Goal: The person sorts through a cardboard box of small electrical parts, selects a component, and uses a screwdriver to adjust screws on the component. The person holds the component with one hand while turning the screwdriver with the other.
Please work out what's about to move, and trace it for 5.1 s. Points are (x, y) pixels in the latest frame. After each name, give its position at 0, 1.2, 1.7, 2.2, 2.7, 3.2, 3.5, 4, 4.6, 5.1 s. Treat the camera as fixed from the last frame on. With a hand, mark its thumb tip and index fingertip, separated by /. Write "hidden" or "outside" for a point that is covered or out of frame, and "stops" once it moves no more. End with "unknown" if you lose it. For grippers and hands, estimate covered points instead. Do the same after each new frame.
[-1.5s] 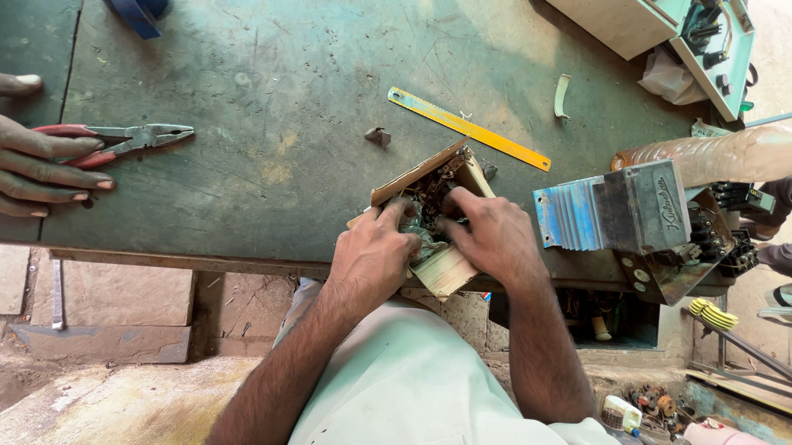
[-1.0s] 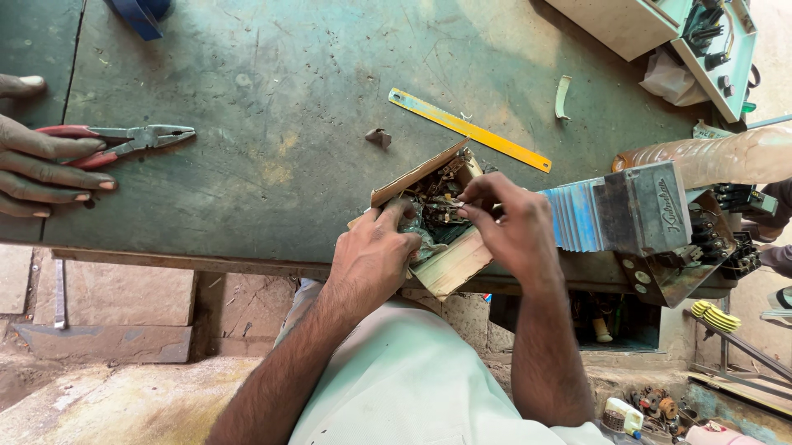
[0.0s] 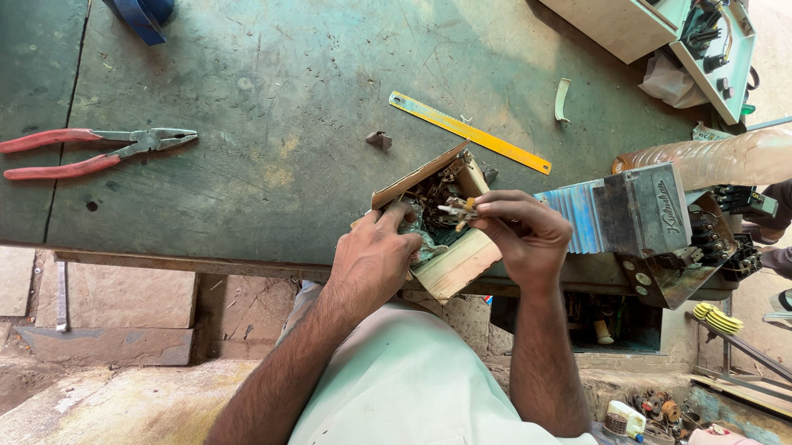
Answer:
metal contact piece with brass tip: (459, 211) (466, 204) (463, 205) (475, 196) (428, 197) (428, 198) hidden hidden hidden hidden
thin metal contact piece: hidden hidden (388, 225) (381, 210) (380, 210) (379, 211) (377, 211) (380, 213) hidden hidden
larger clear plastic packet of parts: (423, 240) (423, 240) (423, 240) (423, 240) (423, 240) (411, 241) (425, 226) (447, 169) stops
left hand: (409, 255)/(411, 250) (410, 254)/(413, 251) (379, 216)/(394, 186) (386, 216)/(399, 204) (382, 215)/(391, 199) (383, 217)/(394, 202) (382, 216)/(395, 204) (382, 221)/(399, 204) (382, 211)/(398, 196) (381, 212)/(399, 199)
right hand: (477, 218)/(483, 207) (477, 218)/(481, 204) (474, 218)/(476, 207) (484, 203)/(484, 194) (445, 209)/(442, 193) (406, 268)/(415, 215) (433, 246)/(438, 212) (442, 192)/(470, 160) (420, 233)/(434, 216) (469, 209)/(476, 197)

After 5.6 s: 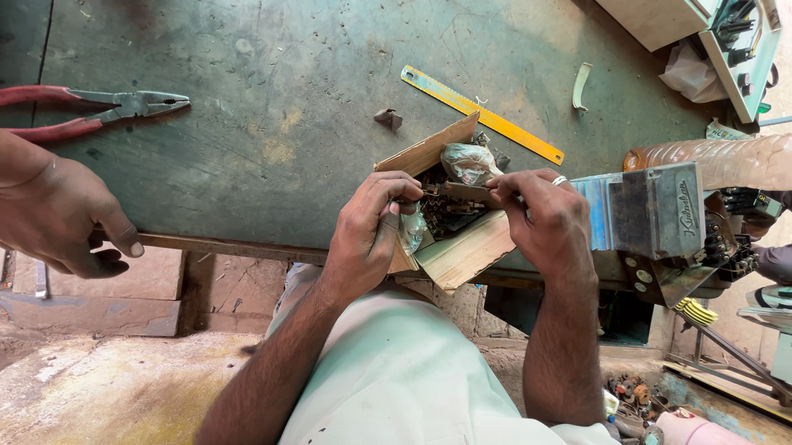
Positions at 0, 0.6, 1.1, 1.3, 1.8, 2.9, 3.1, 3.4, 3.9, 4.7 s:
smaller clear plastic packet of parts: (413, 227) (413, 227) (413, 227) (413, 227) (413, 227) (443, 176) (442, 175) (440, 172) (440, 172) (447, 184)
left hand: (394, 205)/(413, 193) (394, 202)/(413, 190) (392, 201)/(413, 190) (393, 201)/(414, 189) (391, 194)/(411, 187) (385, 186)/(405, 181) (385, 186)/(405, 179) (383, 184)/(403, 174) (378, 184)/(398, 175) (380, 185)/(398, 179)
right hand: (494, 192)/(500, 184) (450, 232)/(467, 219) (496, 181)/(517, 182) (498, 180)/(522, 181) (475, 200)/(485, 186) (467, 188)/(445, 170) (466, 180)/(449, 160) (445, 222)/(432, 212) (425, 231)/(427, 216) (422, 220)/(431, 204)

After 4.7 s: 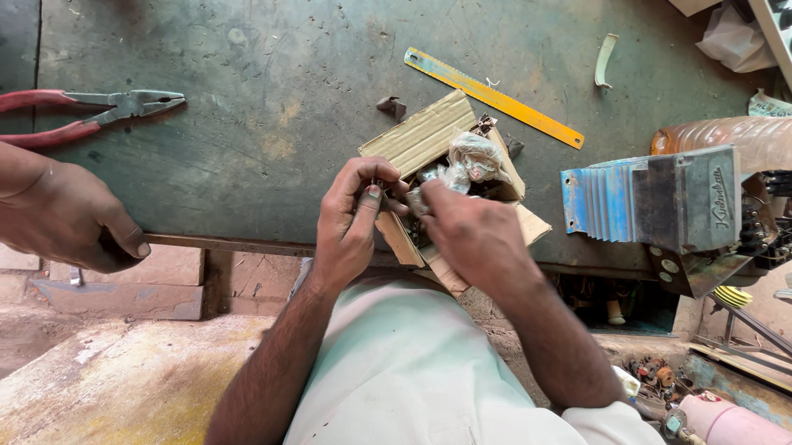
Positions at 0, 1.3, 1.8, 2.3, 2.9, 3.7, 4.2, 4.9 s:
silver metal contact assembly: hidden hidden hidden (482, 217) (473, 206) (453, 201) (474, 217) (553, 268)
left hand: (376, 184)/(394, 178) (376, 180)/(396, 172) (377, 182)/(395, 173) (378, 181)/(397, 173) (381, 185)/(397, 180) (451, 234)/(440, 222) (463, 225)/(461, 204) (488, 265)/(498, 245)
right hand: (422, 218)/(431, 201) (427, 231)/(420, 225) (422, 231)/(426, 220) (504, 204)/(497, 200) (490, 202)/(480, 180) (463, 214)/(470, 199) (514, 237)/(533, 235) (632, 304)/(635, 294)

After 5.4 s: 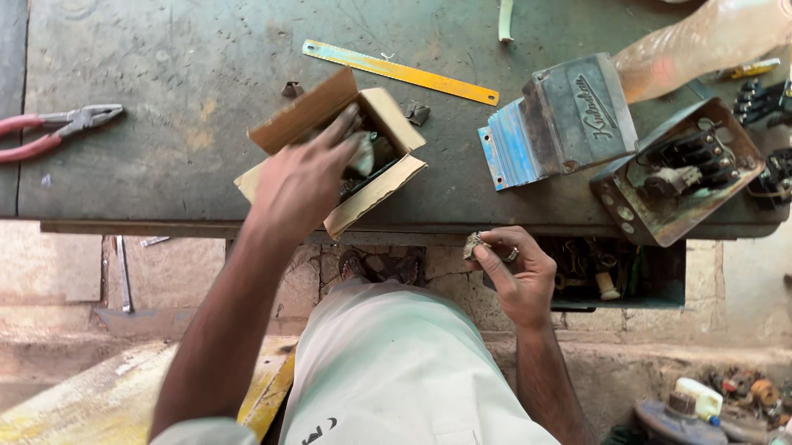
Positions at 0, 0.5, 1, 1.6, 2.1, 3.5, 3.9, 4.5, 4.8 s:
small cardboard parts box: (340, 155) (315, 155) (298, 151) (313, 162) (429, 217) hidden hidden (753, 189) (753, 189)
silver metal contact assembly: (474, 246) (451, 192) (429, 173) stops
smaller clear plastic packet of parts: (360, 153) (308, 150) (308, 150) hidden hidden hidden hidden hidden hidden
black electrical relay block: hidden hidden hidden hidden hidden (751, 187) (751, 187) (771, 190) outside
yellow-handled screwdriver: (750, 69) (750, 69) (750, 69) (750, 69) (750, 69) (750, 69) (778, 82) outside outside
left hand: (324, 157)/(359, 135) (199, 186)/(203, 154) (282, 224)/(304, 176) (284, 190)/(252, 167) (453, 251)/(477, 216) outside outside outside outside
right hand: (481, 249)/(482, 238) (434, 186)/(440, 170) (436, 245)/(446, 234) (476, 321)/(484, 311) (650, 394)/(657, 381) outside outside outside outside

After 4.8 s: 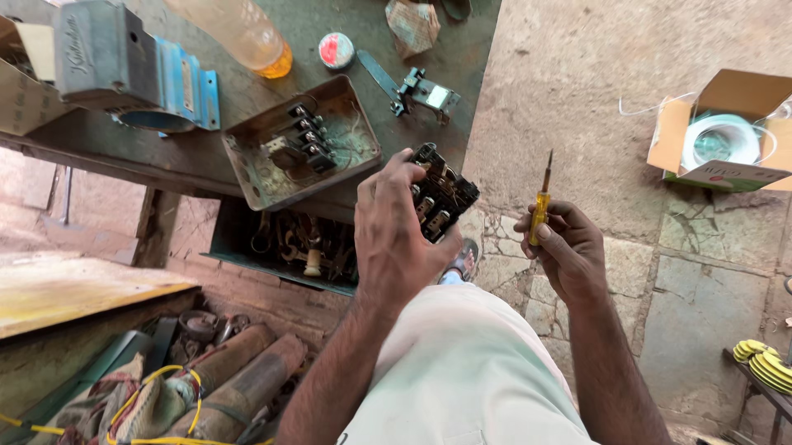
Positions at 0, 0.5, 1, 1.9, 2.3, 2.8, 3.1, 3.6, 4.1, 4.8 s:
black electrical relay block: (439, 192) (435, 192) (386, 191) (408, 228) (457, 268) (459, 273) (463, 270) (463, 265) (407, 239) (382, 242)
yellow-handled screwdriver: (542, 204) (524, 231) (461, 256) (471, 277) hidden hidden hidden hidden (459, 282) (406, 309)
left hand: (452, 221)/(416, 168) (427, 241)/(403, 188) (325, 214)/(387, 166) (426, 299)/(385, 244) (464, 333)/(409, 293) (451, 329)/(411, 308) (448, 321)/(413, 301) (450, 315)/(411, 290) (404, 310)/(362, 188) (332, 275)/(371, 194)
right hand: (543, 227)/(537, 209) (535, 254)/(519, 227) (468, 272)/(471, 248) (492, 288)/(476, 263) (519, 291)/(487, 280) (511, 292)/(484, 283) (510, 285)/(486, 280) (508, 281)/(481, 276) (467, 292)/(455, 272) (402, 328)/(402, 289)

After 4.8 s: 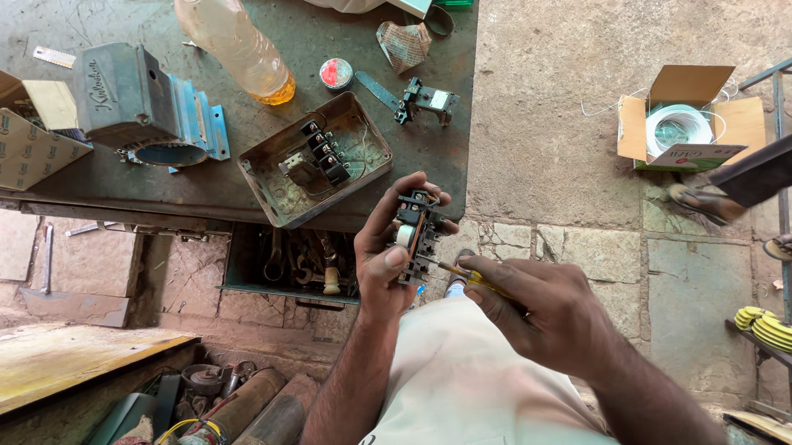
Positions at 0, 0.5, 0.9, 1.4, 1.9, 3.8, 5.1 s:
black electrical relay block: (416, 236) (410, 242) (425, 238) (447, 231) (447, 240) (519, 245) (444, 234)
yellow-handled screwdriver: (473, 277) (444, 274) (463, 259) (490, 258) (497, 268) hidden (480, 258)
left hand: (402, 249)/(418, 176) (405, 263)/(409, 182) (426, 247)/(419, 170) (442, 233)/(442, 168) (441, 241)/(438, 174) (496, 256)/(519, 202) (439, 236)/(442, 176)
right hand: (471, 297)/(464, 260) (485, 295)/(453, 262) (466, 282)/(499, 272) (488, 291)/(512, 264) (491, 292)/(514, 268) (540, 341)/(554, 361) (488, 270)/(504, 267)

